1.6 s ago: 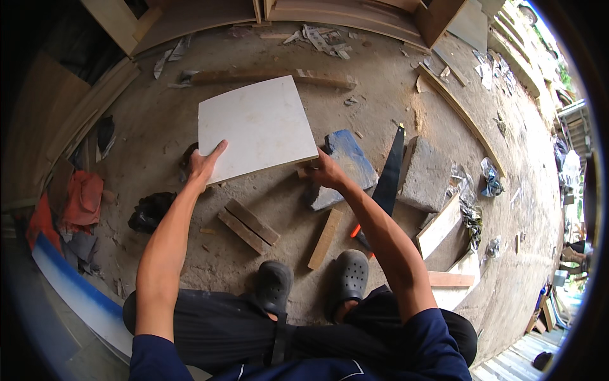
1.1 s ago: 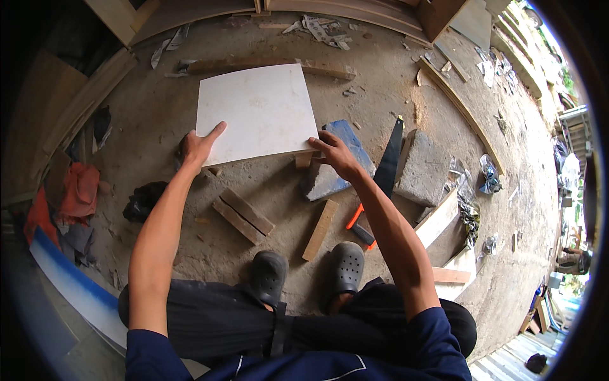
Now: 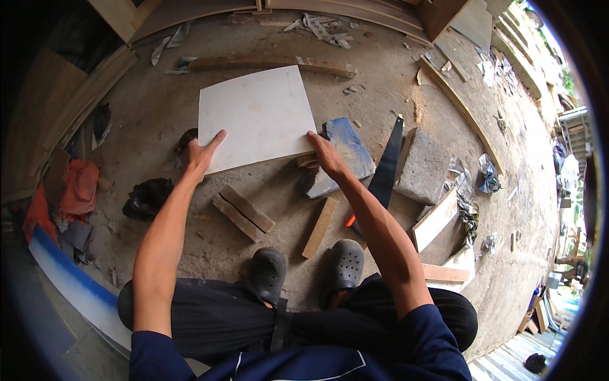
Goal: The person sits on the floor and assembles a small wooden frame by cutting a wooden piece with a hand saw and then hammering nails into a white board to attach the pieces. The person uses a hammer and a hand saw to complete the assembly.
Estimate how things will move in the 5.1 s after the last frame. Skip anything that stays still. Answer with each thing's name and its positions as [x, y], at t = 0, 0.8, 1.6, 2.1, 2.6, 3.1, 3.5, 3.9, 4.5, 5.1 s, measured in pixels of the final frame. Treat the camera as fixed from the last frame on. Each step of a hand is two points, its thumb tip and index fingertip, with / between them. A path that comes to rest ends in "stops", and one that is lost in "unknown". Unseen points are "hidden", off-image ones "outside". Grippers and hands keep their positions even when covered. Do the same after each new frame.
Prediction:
white square board: [255, 118] [251, 118] [225, 88] [344, 95] [303, 93] [266, 98] [293, 95] [297, 90] [277, 75] [202, 85]
gray concrete block: [422, 167] [422, 167] [422, 167] [422, 167] [422, 167] [418, 165] [424, 166] [428, 163] [423, 121] [249, 137]
weathered wooden block: [305, 161] [305, 161] [279, 186] [287, 224] stops
left hand: [226, 133]/[214, 136] [219, 134]/[207, 137] [191, 119]/[202, 129] [295, 104]/[296, 122] [265, 113]/[270, 126] [231, 120]/[233, 133] [255, 114]/[256, 127] [258, 111]/[263, 123] [235, 103]/[236, 119] [160, 116]/[163, 131]
right hand: [310, 132]/[301, 141] [305, 129]/[300, 135] [294, 155]/[297, 157] [331, 208]/[329, 210] [425, 182]/[438, 191] [423, 170]/[423, 175] [436, 174]/[433, 184] [441, 167]/[434, 171] [426, 134]/[445, 116] [272, 135]/[262, 101]

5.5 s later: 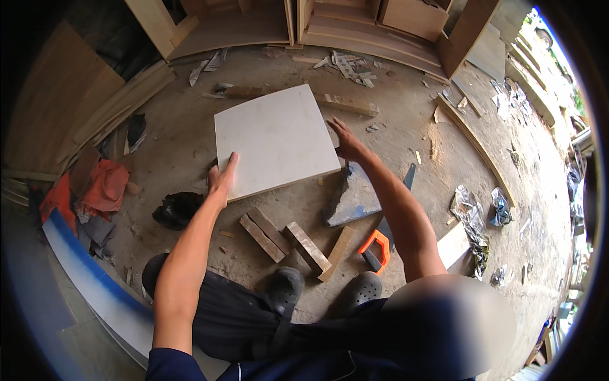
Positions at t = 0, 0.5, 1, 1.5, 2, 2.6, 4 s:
white square board: [274, 141] [282, 164] [279, 164] [279, 155] [273, 156] [277, 152] [272, 150]
tan wooden block: [337, 253] [337, 253] [337, 253] [337, 253] [337, 253] [337, 253] [353, 249]
left hand: [238, 153]/[231, 162] [246, 177]/[240, 184] [243, 152]/[249, 159] [247, 144]/[252, 152] [244, 135]/[248, 143] [292, 170]/[283, 129] [266, 198]/[293, 165]
right hand: [329, 141]/[328, 122] [320, 146]/[327, 147] [319, 144]/[318, 150] [317, 136]/[322, 141] [315, 143]/[326, 149] [313, 146]/[323, 155] [346, 239]/[364, 234]

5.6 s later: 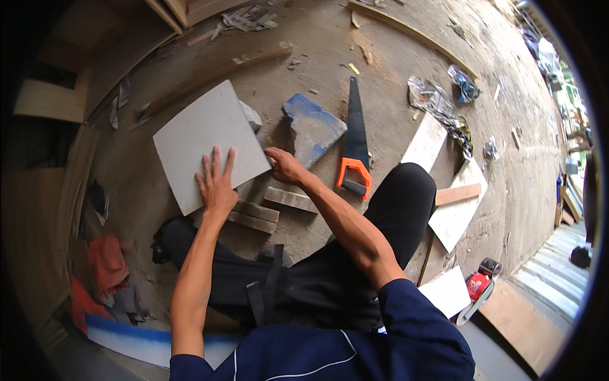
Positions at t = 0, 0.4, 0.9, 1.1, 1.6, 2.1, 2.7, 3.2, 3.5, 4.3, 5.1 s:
tan wooden block: [272, 163] [267, 163] [268, 161] [270, 162] [264, 165] [267, 164] [270, 161] hidden hidden [269, 173] [273, 175]
left hand: [227, 189]/[232, 150] [239, 183]/[229, 147] [266, 176]/[248, 140] [266, 178]/[248, 142] [264, 179]/[248, 142] [264, 179]/[251, 141] [262, 182]/[252, 142] [233, 165]/[234, 168] [261, 157]/[272, 158] [260, 161]/[266, 159] [259, 162]/[263, 164]
right hand: [273, 170]/[262, 153] [263, 177]/[256, 158] [271, 166]/[263, 153] [289, 151]/[283, 135] [262, 179]/[251, 158] [266, 178]/[256, 158] [268, 158]/[264, 153] [263, 155]/[266, 153] [267, 153]/[268, 153] [264, 157]/[264, 158] [265, 160]/[267, 159]

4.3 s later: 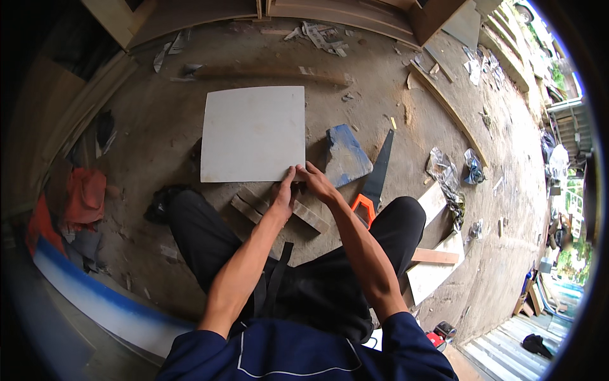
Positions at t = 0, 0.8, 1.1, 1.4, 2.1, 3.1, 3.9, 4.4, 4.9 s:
tan wooden block: [299, 181] [301, 185] [303, 186] hidden hidden hidden hidden hidden [268, 184]
black plastic bag: [162, 203] [162, 203] [162, 203] [162, 203] [162, 203] [170, 206] [178, 208] [175, 209] [163, 212]
left hand: [293, 167]/[297, 168] [293, 168]/[293, 171] [290, 168]/[291, 172] [281, 167]/[284, 171] [190, 195]/[183, 205] [163, 234]/[159, 230] [174, 227]/[176, 227] [155, 227]/[146, 229] [148, 226]/[145, 231]
right hand: [298, 165]/[294, 166] [298, 169]/[296, 168] [298, 167]/[296, 166] [302, 161]/[301, 162] [231, 208]/[224, 204] [196, 220]/[189, 214] [191, 210]/[184, 200] [177, 206]/[170, 205] [165, 208]/[166, 209]

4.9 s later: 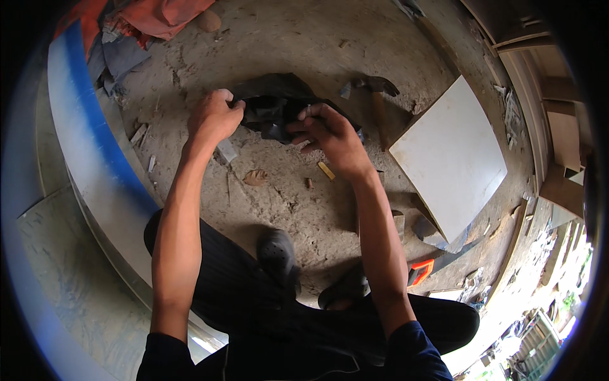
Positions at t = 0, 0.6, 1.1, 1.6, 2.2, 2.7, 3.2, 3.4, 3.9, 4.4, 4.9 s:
black plastic bag: [281, 109] [284, 115] [290, 112] [290, 115] [285, 120] [280, 121] [282, 120] [287, 122] [303, 127] [298, 117] [287, 112]
small metal nails: hidden hidden hidden hidden [262, 102] [259, 100] [271, 99] [276, 98] [323, 103] [325, 137] [326, 162]
left hand: [241, 103]/[228, 104] [228, 103]/[218, 100] [232, 101]/[220, 102] [228, 102]/[219, 103] [232, 100]/[224, 103] [234, 100]/[226, 102] [238, 97]/[229, 101] [239, 96]/[230, 97] [284, 67]/[275, 59] [246, 99]/[239, 72] [314, 163]/[296, 129]
right hand: [309, 118]/[303, 117] [278, 113]/[278, 113] [257, 101]/[255, 95] [260, 99]/[261, 95] [270, 100]/[264, 98] [266, 97]/[262, 95] [268, 92]/[268, 85] [277, 86]/[271, 85] [333, 101]/[324, 94] [278, 112]/[274, 106] [332, 168]/[333, 163]

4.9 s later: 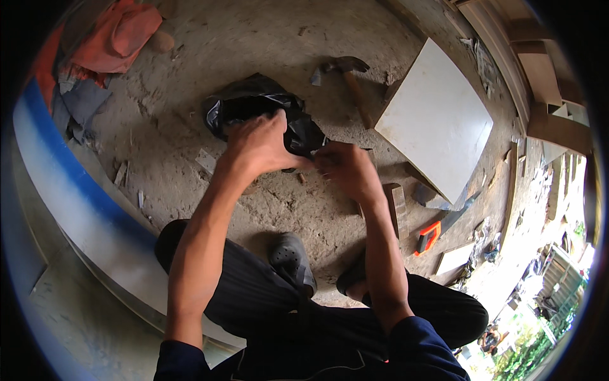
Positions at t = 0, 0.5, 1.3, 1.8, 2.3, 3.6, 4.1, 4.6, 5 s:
white square board: [436, 119] [436, 119] [436, 119] [436, 119] [436, 119] [436, 119] [424, 113] stops
black plastic bag: [262, 114] [264, 116] [272, 112] [277, 114] [270, 118] [310, 130] stops
small metal nails: [313, 154] hidden hidden hidden hidden [457, 205] [445, 201] [443, 197] [443, 196]
left hand: [302, 160]/[275, 130] [254, 151]/[251, 139] [218, 114]/[209, 108] [223, 111]/[216, 103] [214, 109]/[208, 102] [443, 183]/[463, 167] [428, 192]/[449, 186] stops
right hand: [320, 159]/[320, 154] [278, 118]/[273, 113] [234, 108]/[235, 107] [239, 111]/[242, 112] [246, 101]/[242, 96] [457, 208]/[458, 202] [439, 208]/[444, 203] stops

